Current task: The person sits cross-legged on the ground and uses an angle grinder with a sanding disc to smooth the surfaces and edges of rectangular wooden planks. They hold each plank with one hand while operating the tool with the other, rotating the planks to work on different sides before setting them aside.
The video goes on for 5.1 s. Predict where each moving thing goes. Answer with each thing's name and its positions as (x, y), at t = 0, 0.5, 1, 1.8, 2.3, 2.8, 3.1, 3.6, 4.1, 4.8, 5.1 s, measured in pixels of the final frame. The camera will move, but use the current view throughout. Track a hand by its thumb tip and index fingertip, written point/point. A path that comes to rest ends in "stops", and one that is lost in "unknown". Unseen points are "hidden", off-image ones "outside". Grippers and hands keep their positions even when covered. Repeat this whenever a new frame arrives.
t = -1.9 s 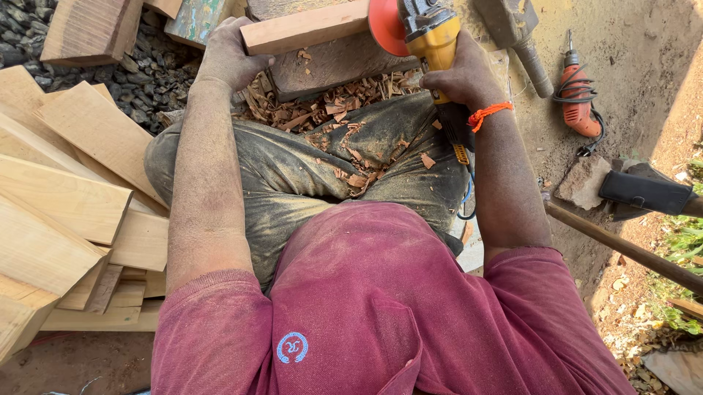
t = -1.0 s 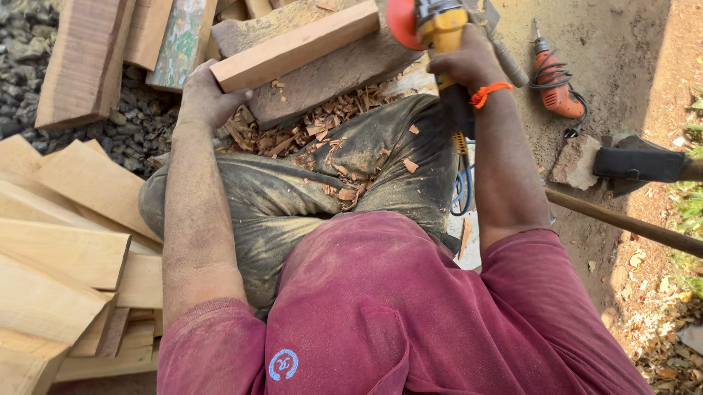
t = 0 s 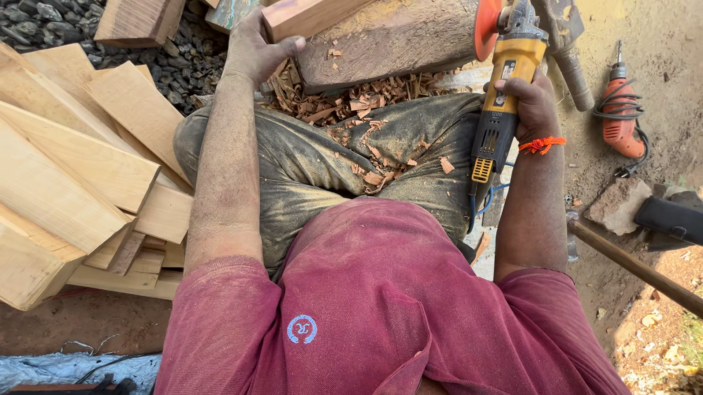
yellow angle grinder with sanding disc: (512, 75) (498, 61) (442, 52) (347, 43) (395, 42) (496, 40) (470, 42) (350, 38) (393, 42) (484, 38) (512, 38)
smooth pinkish wooden plank: (324, 11) (349, 19) (345, 22) (393, 17) (311, 26) (347, 15) (347, 15) (395, 7) (302, 19) (345, 13) (357, 12)
left hand: (301, 43)/(278, 11) (295, 49)/(284, 16) (297, 48)/(291, 21) (290, 44)/(289, 23) (292, 51)/(287, 22) (287, 41)/(283, 23) (291, 44)/(285, 25) (288, 45)/(284, 19) (284, 41)/(280, 25) (285, 41)/(280, 20) (288, 47)/(283, 25)
right hand: (500, 82)/(504, 61) (479, 79)/(499, 47) (436, 82)/(456, 34) (346, 79)/(359, 29) (386, 77)/(401, 25) (475, 61)/(496, 29) (454, 67)/(473, 31) (350, 75)/(361, 22) (389, 76)/(403, 21) (464, 67)/(490, 29) (491, 58)/(512, 31)

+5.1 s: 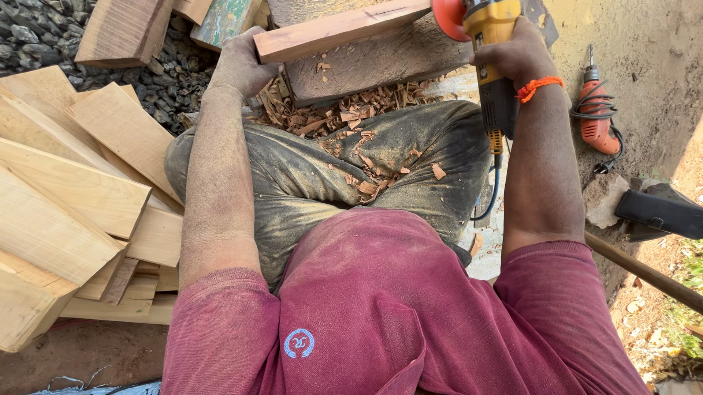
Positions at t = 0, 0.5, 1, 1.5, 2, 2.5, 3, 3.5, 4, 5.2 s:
yellow angle grinder with sanding disc: (493, 38) (502, 73) (452, 74) (458, 65) (456, 58) (393, 58) (386, 75) (403, 75) (389, 84) (346, 75)
smooth pinkish wooden plank: (343, 29) (347, 48) (339, 51) (339, 52) (342, 51) (316, 57) (311, 56) (321, 59) stops
left hand: (280, 68)/(272, 47) (265, 86)/(259, 23) (287, 85)/(261, 40) (292, 88)/(262, 46) (284, 87)/(264, 51) (283, 89)/(261, 40) (283, 87)/(263, 50) (270, 91)/(263, 92) (387, 92)/(404, 97) (350, 83)/(363, 70)
right hand: (476, 59)/(492, 32) (484, 89)/(498, 56) (442, 100)/(461, 59) (445, 94)/(469, 53) (441, 89)/(463, 50) (398, 93)/(407, 51) (392, 104)/(400, 61) (404, 106)/(417, 68) (385, 117)/(398, 74) (357, 106)/(357, 63)

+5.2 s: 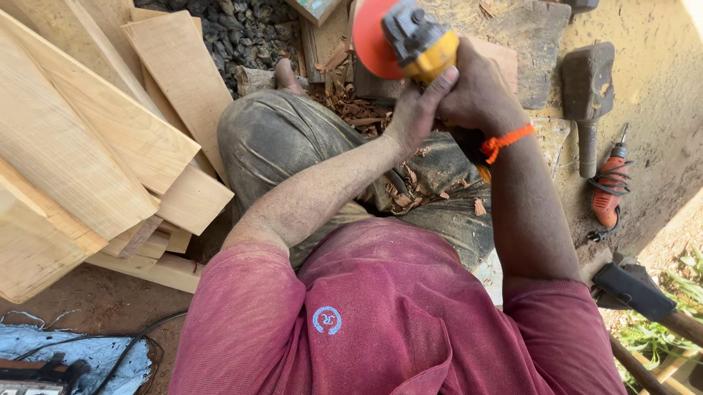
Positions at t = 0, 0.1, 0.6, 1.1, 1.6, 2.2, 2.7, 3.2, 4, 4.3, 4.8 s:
yellow angle grinder with sanding disc: (436, 66) (451, 81) (455, 66) (464, 55) (454, 88) (552, 104) (570, 100) (515, 80) (551, 59) (513, 61) (560, 56)
smooth pinkish wooden plank: (491, 64) (491, 64) (491, 64) (491, 64) (491, 64) (491, 64) (479, 27) (461, 30) (471, 27) (455, 27) (479, 25)
left hand: (449, 79)/(449, 65) (465, 89)/(462, 68) (471, 69)/(467, 71) (476, 67)/(472, 64) (465, 103)/(467, 86) (479, 161)/(465, 138) (402, 60)/outside (395, 70)/outside (403, 68)/outside (402, 71)/outside (405, 67)/outside
right hand: (435, 101)/(449, 57) (428, 102)/(453, 51) (445, 91)/(460, 48) (449, 85)/(468, 45) (435, 113)/(468, 76) (526, 128)/(557, 99) (547, 117)/(580, 96) (505, 104)/(534, 67) (525, 83)/(555, 49) (501, 91)/(529, 53) (538, 80)/(558, 59)

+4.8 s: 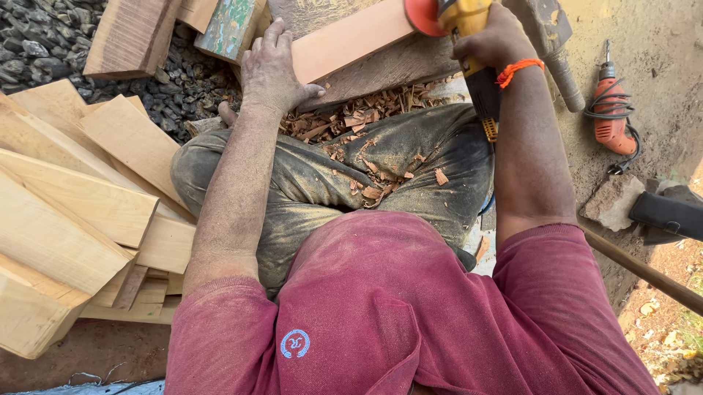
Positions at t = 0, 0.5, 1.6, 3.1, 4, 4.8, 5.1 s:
yellow angle grinder with sanding disc: (471, 24) (462, 53) (402, 63) (375, 91) (499, 60) (358, 79) (354, 71)
smooth pinkish wooden plank: (354, 36) (320, 48) (300, 59) (277, 66) (334, 44) (367, 43) (369, 35)
left hand: (322, 94)/(283, 24) (278, 83)/(253, 60) (283, 89)/(259, 66) (248, 47)/(262, 62) (270, 60)/(262, 58) (291, 84)/(282, 57) (287, 83)/(278, 53)
right hand: (458, 55)/(474, 26) (445, 82)/(464, 37) (393, 93)/(406, 43) (370, 123)/(377, 69) (477, 79)/(495, 42) (361, 108)/(369, 60) (358, 104)/(367, 54)

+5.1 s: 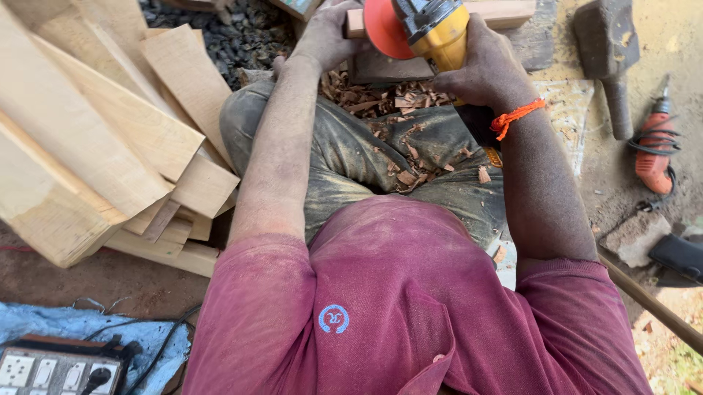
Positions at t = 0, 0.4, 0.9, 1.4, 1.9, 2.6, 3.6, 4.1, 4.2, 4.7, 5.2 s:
yellow angle grinder with sanding disc: (446, 49) (584, 60) (616, 97) (615, 98) (541, 87) (588, 92) (570, 116) (557, 119) (552, 117) (554, 126) (549, 121)
smooth pinkish wooden plank: (483, 13) (429, 23) (407, 27) (411, 53) (404, 91) (414, 96) (337, 82) (214, 162) (193, 175) (102, 234) (121, 239)
left hand: (367, 47)/(367, 13) (374, 51)/(372, 20) (395, 67)/(360, 5) (425, 101)/(412, 57) (433, 129)/(418, 100) (446, 132)/(425, 112) (334, 114)/(318, 71) unknown
right hand: (441, 85)/(465, 34) (556, 78)/(568, 47) (612, 104)/(593, 88) (611, 105)/(599, 88) (527, 110)/(544, 73) (580, 102)/(574, 75) (591, 91)/(565, 87) (570, 93)/(552, 93) (571, 96)/(551, 93) (576, 109)/(546, 99) (562, 105)/(534, 93)

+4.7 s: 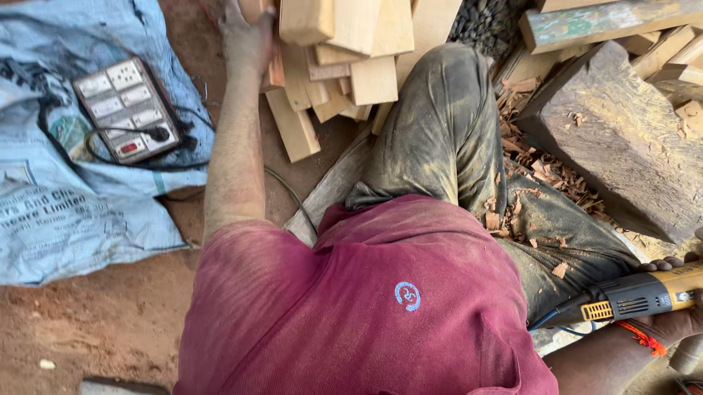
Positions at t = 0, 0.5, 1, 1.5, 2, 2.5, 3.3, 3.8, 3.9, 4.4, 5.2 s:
yellow angle grinder with sanding disc: (674, 289) (677, 280) (684, 278) outside outside outside outside outside outside outside outside
smooth pinkish wooden plank: (267, 33) (264, 52) (267, 88) stops
rough dark brown wooden plank: outside outside outside outside outside outside (670, 57) (702, 134) (699, 139) (692, 132) (692, 132)
left hand: (271, 12)/outside (276, 79)/(248, 58) (233, 33)/(230, 43) (268, 40)/(249, 48) outside outside outside (652, 153)/outside (647, 153)/outside (687, 262)/(676, 250) outside
right hand: outside/(691, 265) outside/(687, 251) outside outside outside outside outside outside outside outside (680, 223)/outside

